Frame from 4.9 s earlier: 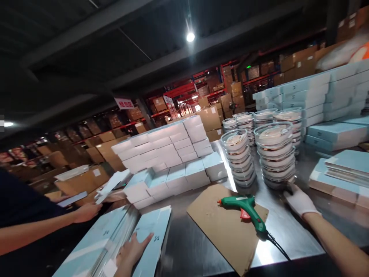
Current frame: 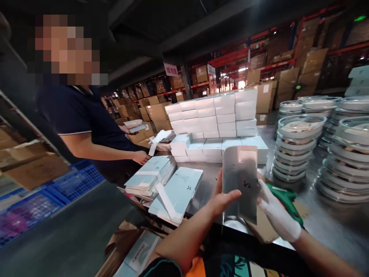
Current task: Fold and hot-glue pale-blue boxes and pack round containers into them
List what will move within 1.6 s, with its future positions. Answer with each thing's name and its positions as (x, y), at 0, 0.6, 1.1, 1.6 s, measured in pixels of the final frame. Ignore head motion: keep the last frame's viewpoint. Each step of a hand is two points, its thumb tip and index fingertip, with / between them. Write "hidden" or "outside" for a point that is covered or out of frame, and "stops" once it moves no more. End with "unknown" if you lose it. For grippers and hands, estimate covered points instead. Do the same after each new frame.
pale-blue folding box: (240, 183) (270, 204) (264, 222) (256, 188)
left hand: (238, 191)/(232, 173) (232, 211)/(247, 214) (257, 244)/(270, 213) (248, 197)/(224, 168)

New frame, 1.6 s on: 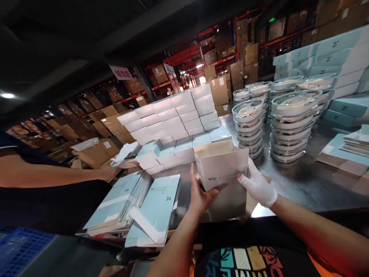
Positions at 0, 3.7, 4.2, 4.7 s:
pale-blue folding box: (224, 175) (214, 186) (215, 194) (223, 186)
green hot glue gun: hidden (250, 167) (254, 159) (244, 177)
left hand: (218, 187)/(194, 165) (209, 188)/(195, 177) (195, 181)/(189, 174) (206, 183)/(201, 172)
right hand: (239, 170)/(237, 148) (240, 173)/(245, 173) (245, 165)/(244, 166) unknown

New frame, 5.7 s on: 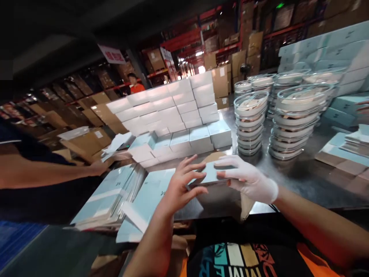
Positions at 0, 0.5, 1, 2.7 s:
pale-blue folding box: (214, 185) (176, 139) (198, 148) (221, 180)
round clear-lidded container: (251, 102) (251, 103) (260, 105) hidden
left hand: (213, 191)/(212, 175) (167, 166)/(145, 156) (200, 172)/(194, 164) (218, 203)/(203, 177)
right hand: (227, 187)/(215, 178) (247, 106)/(249, 109) (263, 108)/(262, 115) (239, 173)/(239, 151)

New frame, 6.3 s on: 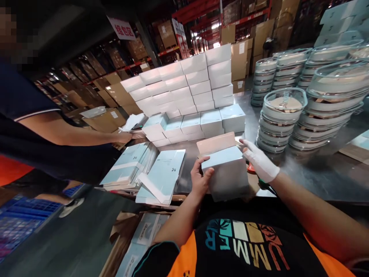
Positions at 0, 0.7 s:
left hand: (212, 168)/(208, 159) (214, 178)/(217, 168)
right hand: (240, 149)/(237, 145) (236, 172)/(227, 168)

